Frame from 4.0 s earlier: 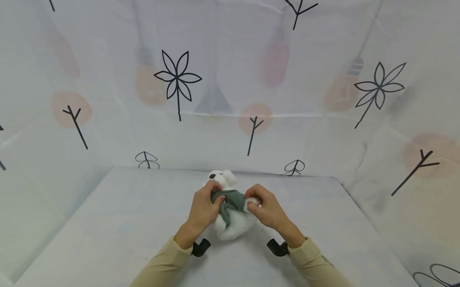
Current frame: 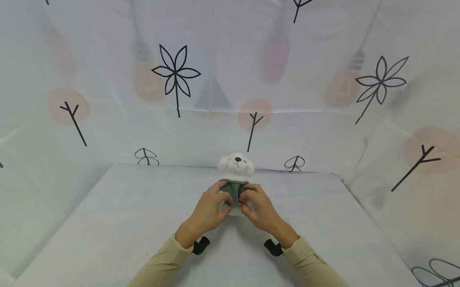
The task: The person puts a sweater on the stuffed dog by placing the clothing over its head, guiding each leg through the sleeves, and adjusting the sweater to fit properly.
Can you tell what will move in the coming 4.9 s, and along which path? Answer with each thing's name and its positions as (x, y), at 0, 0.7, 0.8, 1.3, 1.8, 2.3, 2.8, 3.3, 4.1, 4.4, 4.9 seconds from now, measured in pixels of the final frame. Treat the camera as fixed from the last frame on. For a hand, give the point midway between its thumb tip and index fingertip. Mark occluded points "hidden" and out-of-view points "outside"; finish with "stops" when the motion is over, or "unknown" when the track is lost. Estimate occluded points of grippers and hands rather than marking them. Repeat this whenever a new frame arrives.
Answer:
white stuffed dog: (236, 185) (236, 192) (235, 192) (236, 195) (236, 196) (236, 194) (237, 193) (236, 197) (236, 199) (234, 200) (232, 200)
small green sweater: (234, 193) (234, 208) (234, 208) (236, 206) (237, 208) (237, 203) (235, 205) (238, 207) (238, 210) (237, 209) (232, 207)
left hand: (238, 208) (232, 193) (232, 195) (232, 196) (234, 197) (237, 198) (235, 198) (240, 200) (238, 203) (240, 202) (233, 199)
right hand: (247, 205) (249, 197) (248, 197) (254, 198) (252, 198) (247, 197) (246, 201) (254, 200) (246, 203) (249, 202) (245, 204)

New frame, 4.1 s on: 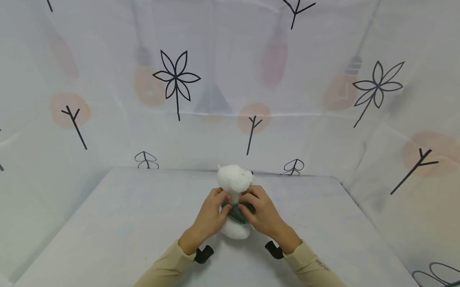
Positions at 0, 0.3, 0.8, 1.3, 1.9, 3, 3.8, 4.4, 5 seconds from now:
small green sweater: (237, 213) (237, 212) (231, 210) (233, 211) (231, 209) (231, 206) stops
left hand: (238, 206) (240, 205) (232, 201) (233, 208) (228, 204) (229, 219) (225, 218) (226, 212) (228, 210)
right hand: (245, 205) (248, 205) (244, 207) (245, 202) (248, 201) (249, 218) (251, 218) (252, 215) (244, 208)

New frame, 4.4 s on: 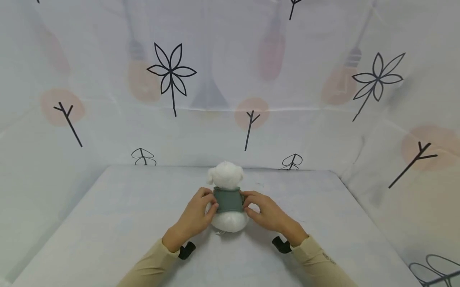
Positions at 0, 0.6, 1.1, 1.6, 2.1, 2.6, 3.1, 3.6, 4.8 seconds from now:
small green sweater: (229, 199) (228, 201) (231, 203) (231, 202) (235, 203) (235, 205) (233, 214) (230, 211) (221, 206)
left hand: (224, 209) (226, 207) (232, 216) (219, 194) (224, 196) (221, 190) (225, 195) (219, 191) (223, 186)
right hand: (251, 212) (242, 204) (243, 201) (245, 200) (249, 200) (248, 195) (243, 196) (254, 192) (240, 187)

